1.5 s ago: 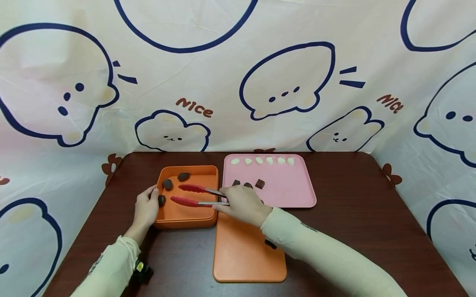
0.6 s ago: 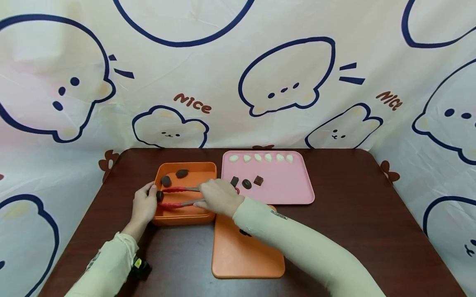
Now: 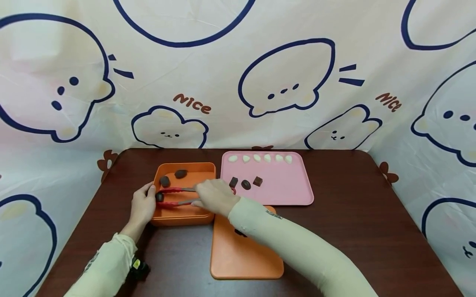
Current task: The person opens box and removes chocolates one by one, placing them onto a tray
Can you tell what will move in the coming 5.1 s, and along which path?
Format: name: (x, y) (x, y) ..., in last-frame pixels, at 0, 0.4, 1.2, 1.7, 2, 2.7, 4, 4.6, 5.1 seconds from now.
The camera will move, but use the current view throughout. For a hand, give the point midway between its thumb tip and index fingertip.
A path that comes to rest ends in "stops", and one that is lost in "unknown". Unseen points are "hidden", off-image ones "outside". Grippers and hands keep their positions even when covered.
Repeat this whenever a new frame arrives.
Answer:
red-tipped metal tongs: (187, 196) (193, 195) (214, 191) (232, 189) (248, 187) (281, 189) (298, 193) (297, 189) (294, 191)
oval dark chocolate: (159, 197) (166, 195) (186, 185) (205, 177) (220, 174) (255, 179) (274, 183) (275, 179) (268, 183)
right hand: (191, 200) (196, 198) (218, 196) (239, 194) (254, 195) (288, 196) (303, 199) (304, 197) (300, 202)

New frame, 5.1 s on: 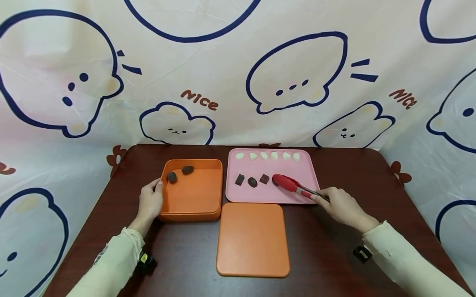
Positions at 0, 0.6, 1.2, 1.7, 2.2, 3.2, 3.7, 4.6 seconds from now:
red-tipped metal tongs: (302, 190) (306, 184) (299, 189) (303, 186) (282, 183) (238, 182) (220, 179) (211, 174)
right hand: (308, 201) (310, 194) (306, 200) (309, 196) (287, 195) (244, 191) (226, 185) (212, 176)

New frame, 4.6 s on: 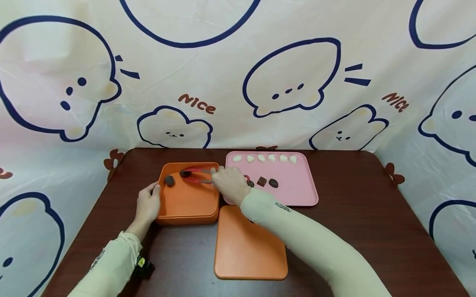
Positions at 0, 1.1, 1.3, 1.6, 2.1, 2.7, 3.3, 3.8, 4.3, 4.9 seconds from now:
red-tipped metal tongs: (209, 177) (210, 176) (212, 176) (221, 177) (240, 181) (266, 184) (290, 187) (307, 191) (311, 193) (313, 182)
oval dark chocolate: (185, 173) (186, 170) (187, 168) (194, 166) (212, 167) (237, 169) (262, 171) (278, 175) (283, 181) (283, 179)
right hand: (209, 178) (213, 179) (217, 181) (229, 184) (248, 188) (273, 192) (298, 196) (311, 198) (316, 203) (317, 191)

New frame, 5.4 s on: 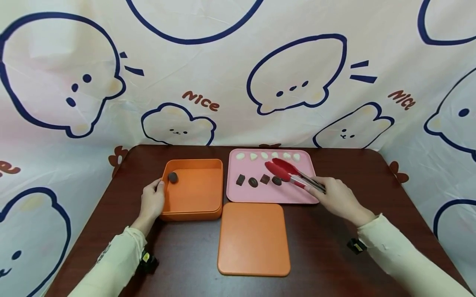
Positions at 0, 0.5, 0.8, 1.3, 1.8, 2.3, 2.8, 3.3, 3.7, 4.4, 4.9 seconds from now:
red-tipped metal tongs: (295, 176) (274, 181) (266, 179) (246, 181) (221, 184) (205, 185) (198, 186) (197, 182) (198, 182) (203, 183) (211, 186)
oval dark chocolate: (173, 177) (173, 177) (173, 177) (173, 177) (173, 177) (173, 177) (173, 177) (176, 176) (177, 178) (179, 175) (185, 177)
right hand: (302, 185) (280, 189) (273, 187) (252, 187) (227, 191) (209, 190) (200, 188) (197, 185) (200, 186) (208, 188) (219, 192)

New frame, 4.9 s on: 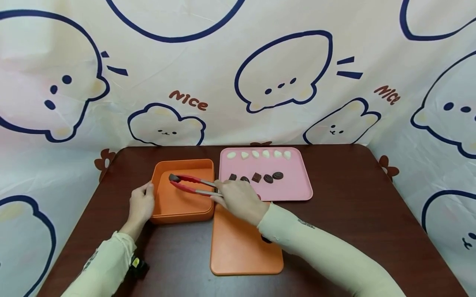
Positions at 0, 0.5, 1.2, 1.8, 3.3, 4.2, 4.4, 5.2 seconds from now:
red-tipped metal tongs: (201, 186) (216, 182) (240, 184) (269, 186) (311, 190) (317, 182) (318, 181) (334, 181)
oval dark chocolate: (175, 178) (190, 171) (214, 169) (243, 170) (288, 177) stops
right hand: (209, 193) (226, 192) (249, 193) (276, 196) (316, 198) (321, 196) (323, 193) (339, 192)

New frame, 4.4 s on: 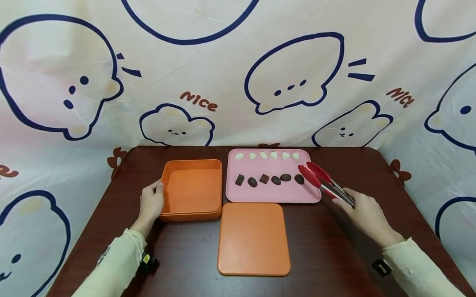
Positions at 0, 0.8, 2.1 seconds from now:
red-tipped metal tongs: (327, 183) (344, 184) (343, 188)
right hand: (332, 196) (348, 195) (348, 203)

